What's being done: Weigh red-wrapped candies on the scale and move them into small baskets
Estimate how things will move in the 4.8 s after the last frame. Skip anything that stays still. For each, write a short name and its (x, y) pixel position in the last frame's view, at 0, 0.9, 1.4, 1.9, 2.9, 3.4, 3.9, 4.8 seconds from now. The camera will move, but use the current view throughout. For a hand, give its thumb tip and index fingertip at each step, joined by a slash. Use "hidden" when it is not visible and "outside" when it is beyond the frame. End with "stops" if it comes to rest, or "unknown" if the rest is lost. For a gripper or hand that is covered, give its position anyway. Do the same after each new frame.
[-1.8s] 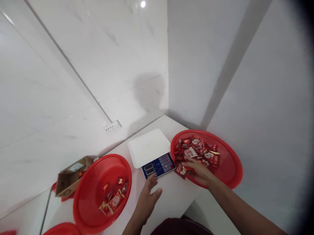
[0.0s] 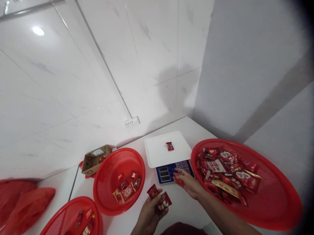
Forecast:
red candy with gold label: (154, 191) (175, 181) (159, 155) stops
dark red candy with white print: (163, 203) (169, 216) (170, 210) (168, 203) (172, 155) stops
small bright red candy: (180, 183) (186, 185) (179, 172) (177, 182) (172, 205) (165, 209) (163, 213) (165, 215)
gold candy packet: hidden hidden hidden hidden hidden hidden (244, 181) (232, 177)
left hand: (161, 194)/(160, 190) (169, 209)/(166, 205) (172, 214)/(166, 205) (170, 205)/(167, 202) (172, 202)/(171, 203) (166, 205)/(164, 205) stops
right hand: (175, 176)/(176, 169) (176, 175)/(178, 177) (172, 160)/(171, 159) (174, 204)/(175, 207) (190, 190)/(185, 177) (221, 188)/(214, 173) (244, 184)/(238, 177) (227, 182)/(227, 183)

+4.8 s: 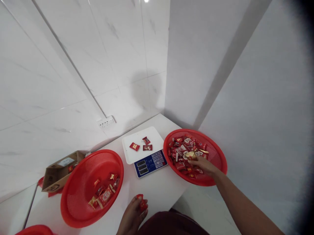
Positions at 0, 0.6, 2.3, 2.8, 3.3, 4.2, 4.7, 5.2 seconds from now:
small bright red candy: (142, 203) hidden hidden hidden hidden (137, 198) (151, 200) (156, 201)
gold candy packet: (190, 155) (154, 185) (137, 139) stops
red candy with white emblem: hidden (146, 193) (143, 197) (145, 192) (141, 187) (138, 150) stops
left hand: (142, 196)/(140, 197) (144, 187)/(146, 186) (141, 189)/(141, 190) (144, 188)/(142, 190) (138, 184)/(138, 184) (139, 195)/(137, 192) (157, 203)/(153, 200) (155, 198)/(155, 205)
right hand: (187, 161)/(188, 161) (156, 189)/(154, 183) unknown

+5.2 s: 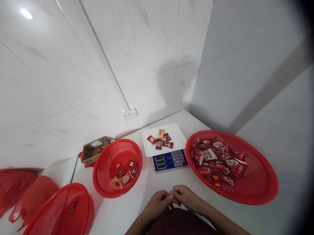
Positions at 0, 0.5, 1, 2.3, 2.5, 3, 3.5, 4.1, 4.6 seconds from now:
small bright red candy: (174, 198) (171, 194) (169, 190) (170, 190) (170, 190) (168, 191) (167, 177) (166, 164) (164, 147)
left hand: (174, 195)/(172, 202) (173, 192)/(171, 201) (171, 189)/(170, 199) (170, 187)/(168, 198) (169, 187)/(169, 198) (168, 189)/(168, 202) (128, 162)/(132, 169) (161, 182)/(161, 188) (159, 186)/(159, 192)
right hand: (168, 191)/(175, 201) (168, 190)/(176, 201) (169, 186)/(174, 199) (169, 186)/(171, 199) (168, 186)/(170, 202) (166, 188)/(170, 200) (166, 182)/(166, 184) (167, 164)/(168, 166) (174, 181)/(173, 178)

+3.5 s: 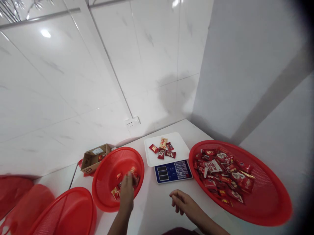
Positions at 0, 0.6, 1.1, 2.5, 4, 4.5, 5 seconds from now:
small bright red candy: (170, 189) (169, 175) (167, 157) stops
small red plastic basket: (118, 179) (118, 179) (118, 179) (118, 179) (122, 208) (100, 204) (71, 198)
red plastic mesh basket: (64, 215) (64, 215) (64, 215) (64, 215) (64, 215) (72, 208) (76, 205)
left hand: (131, 171)/(134, 179) (164, 195)/(165, 202) (162, 199)/(162, 206) (169, 212)/(167, 212) (90, 213)/(88, 207) unknown
right hand: (170, 195)/(169, 198) (171, 175)/(171, 177) (178, 194)/(176, 191) (199, 179)/(198, 173) (196, 182)/(196, 171) stops

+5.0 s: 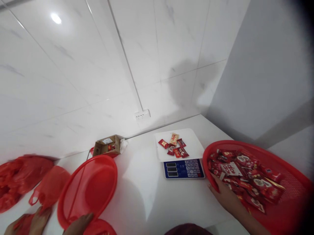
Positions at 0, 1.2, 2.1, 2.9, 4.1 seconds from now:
small dark red candy: (181, 143) (181, 143) (181, 143) (180, 141) (184, 134)
red candy with gold label: (164, 144) (162, 142) hidden (130, 170) (131, 171)
small bright red candy: (177, 153) (177, 153) (177, 153) (176, 151) (183, 141)
gold candy packet: (174, 139) (174, 139) (174, 139) (174, 139) (179, 130)
red candy with white emblem: (171, 150) (171, 150) hidden (133, 180) hidden
red plastic mesh basket: (88, 193) (125, 172) stops
left hand: (85, 226)/(92, 218) (173, 153)/(164, 140) unknown
right hand: (209, 183)/(210, 174) (209, 183)/(209, 173) (209, 182)/(209, 174) (174, 153)/(176, 141) (182, 129)/(180, 130)

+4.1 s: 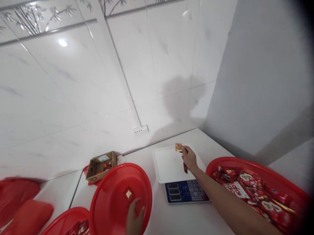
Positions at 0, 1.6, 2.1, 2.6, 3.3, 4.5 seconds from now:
gold candy packet: (179, 148) (117, 208) stops
red candy packet: hidden hidden hidden hidden (218, 209) (180, 169)
handful of red candies: hidden hidden hidden (243, 213) (230, 228) (185, 231)
right hand: (183, 147)/(180, 148) (227, 211)/(241, 200) unknown

